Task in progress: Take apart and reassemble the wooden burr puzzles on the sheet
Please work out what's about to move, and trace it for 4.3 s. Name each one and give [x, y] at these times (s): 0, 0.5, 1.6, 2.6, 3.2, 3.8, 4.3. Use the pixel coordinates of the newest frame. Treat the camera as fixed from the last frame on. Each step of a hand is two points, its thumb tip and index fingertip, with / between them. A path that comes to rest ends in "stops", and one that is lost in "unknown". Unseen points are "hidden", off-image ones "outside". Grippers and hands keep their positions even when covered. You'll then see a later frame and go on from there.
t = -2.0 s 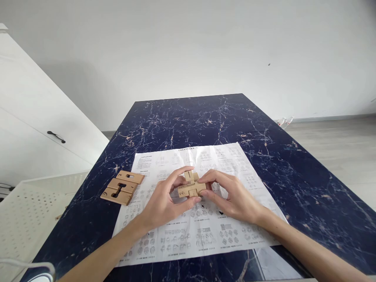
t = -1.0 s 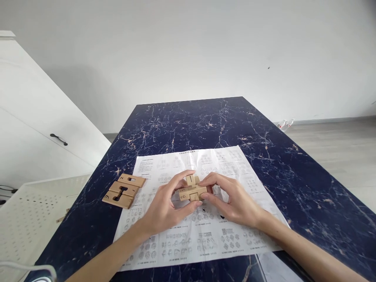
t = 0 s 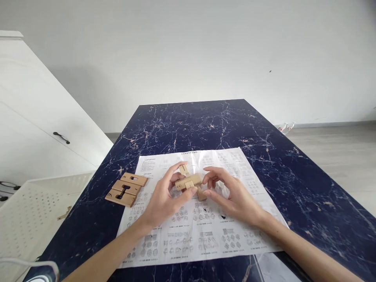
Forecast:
pale wooden burr puzzle: [187, 179] [183, 172] [190, 176] [196, 182] [199, 183] stops
pale wooden burr key piece: [201, 195] [200, 189] [209, 178] hidden [219, 179] stops
left hand: [196, 188]/[188, 164] [191, 179]/[184, 159] [192, 178]/[195, 180] [198, 186]/[198, 187] [199, 187]/[200, 189] [200, 188]/[204, 189] [199, 189]/[205, 191]
right hand: [206, 190]/[203, 174] [200, 198]/[196, 185] [208, 181]/[209, 180] [210, 186]/[209, 185] [201, 196]/[209, 203] [203, 190]/[215, 201] [202, 193]/[214, 207]

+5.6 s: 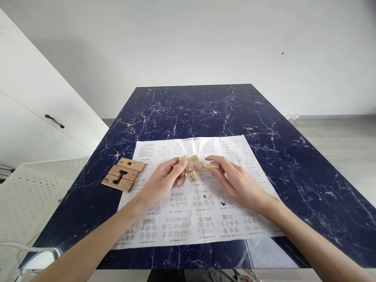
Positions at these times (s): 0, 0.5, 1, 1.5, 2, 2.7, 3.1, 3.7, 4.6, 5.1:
pale wooden burr puzzle: [192, 167] [195, 172] [195, 174] [194, 172] [194, 174] [193, 174] [193, 174] [195, 177] [196, 179] [197, 179]
pale wooden burr key piece: [211, 166] [206, 173] [204, 174] [205, 174] [203, 176] [204, 176] [205, 176] [204, 176] [202, 179] [200, 178]
left hand: [190, 160]/[186, 177] [197, 169]/[196, 165] [194, 168]/[198, 164] [192, 167]/[197, 163] [194, 169]/[198, 162] [198, 175]/[200, 165] [205, 192]/[200, 165] [207, 195]/[202, 165] [207, 197]/[203, 164] [207, 201]/[205, 167]
right hand: [212, 170]/[206, 162] [207, 178]/[206, 171] [206, 179]/[202, 173] [206, 178]/[202, 173] [205, 181]/[200, 175] [207, 180]/[201, 174] [208, 179]/[202, 174] [208, 180]/[202, 175] [205, 186]/[200, 174] [208, 176]/[204, 175]

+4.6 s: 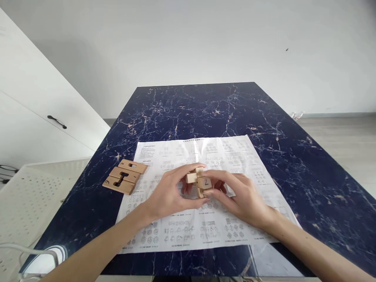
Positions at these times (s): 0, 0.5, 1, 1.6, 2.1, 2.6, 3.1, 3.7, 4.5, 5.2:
pale wooden burr puzzle: [198, 182] [199, 182] [199, 187] [223, 146] [248, 137] [249, 141] stops
flat notched wooden slat marked 3: [117, 186] [117, 186] [117, 186] [117, 186] [117, 186] [117, 186] [117, 186] [124, 189] [133, 181] [189, 185]
flat notched wooden slat marked 1: [125, 175] [125, 175] [125, 175] [125, 175] [125, 175] [125, 175] [125, 175] [127, 178] [137, 172] [194, 176]
flat slotted wooden slat marked 2: [132, 166] [132, 166] [132, 166] [132, 166] [132, 166] [132, 166] [132, 166] [132, 169] [143, 164] [202, 171]
left hand: [210, 201]/[206, 166] [210, 206]/[208, 170] [210, 209]/[209, 172] [202, 182]/[194, 153] [198, 177]/[196, 164] [196, 176]/[194, 159] [194, 177]/[188, 150] [142, 181]/[118, 160] [149, 173]/[133, 153] [210, 187]/[204, 156]
right hand: [207, 189]/[202, 177] [211, 179]/[207, 177] [209, 179]/[218, 194] [233, 146]/[227, 160] [247, 139]/[246, 144] [245, 138]/[240, 147] [236, 144]/[232, 153] [231, 150]/[228, 158] [230, 152]/[227, 161] [224, 155]/[224, 166]

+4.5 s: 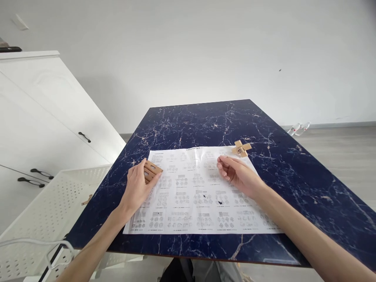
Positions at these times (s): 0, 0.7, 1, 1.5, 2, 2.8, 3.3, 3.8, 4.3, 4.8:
flat notched wooden slat marked 3: [146, 180] [189, 183] [186, 178] [183, 173] [181, 172] [180, 165] [196, 163] [195, 167] [200, 163] [200, 164]
flat notched wooden slat marked 1: [149, 174] [195, 177] [194, 173] stops
flat slotted wooden slat marked 2: [154, 168] [201, 172] [201, 171] [201, 171] [204, 168] [210, 163] [210, 158] [204, 163] [201, 163] [195, 169]
left hand: [159, 174]/[147, 158] [206, 185]/[202, 161] [201, 191]/[198, 156] [192, 187]/[190, 155] [185, 184]/[186, 161] [181, 167]/[176, 171] [194, 170]/[197, 180] [194, 172]/[199, 181] [195, 171]/[199, 178] [196, 169]/[200, 176]
right hand: [219, 156]/[219, 163] [215, 157]/[217, 167] [208, 163]/[212, 174] [203, 180]/[201, 174] [208, 177]/[204, 172] [213, 168]/[214, 166] [214, 164]/[210, 165] [209, 175]/[200, 157] [209, 174]/[199, 155] [202, 180]/[193, 160]

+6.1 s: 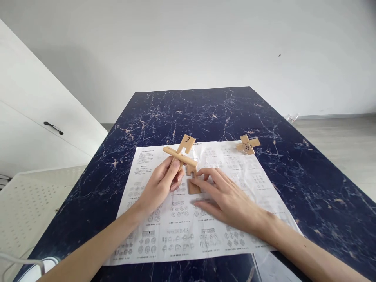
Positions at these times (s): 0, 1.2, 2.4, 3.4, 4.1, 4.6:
flat notched wooden slat marked 3: [183, 150] [193, 164] [188, 189] [189, 193] stops
flat notched wooden slat marked 1: [193, 180] [210, 185] [205, 200] stops
flat slotted wooden slat marked 2: [180, 157] [189, 171] [193, 181] [196, 183] [196, 183] hidden
left hand: [182, 161]/[181, 175] [186, 170]/[181, 187] [196, 182]/[174, 198] [197, 186]/[180, 202] stops
right hand: [196, 201]/[191, 184] [205, 207]/[214, 177] [207, 217]/[206, 192] [208, 209]/[203, 188] [208, 213]/[209, 187] [206, 213]/[205, 188]

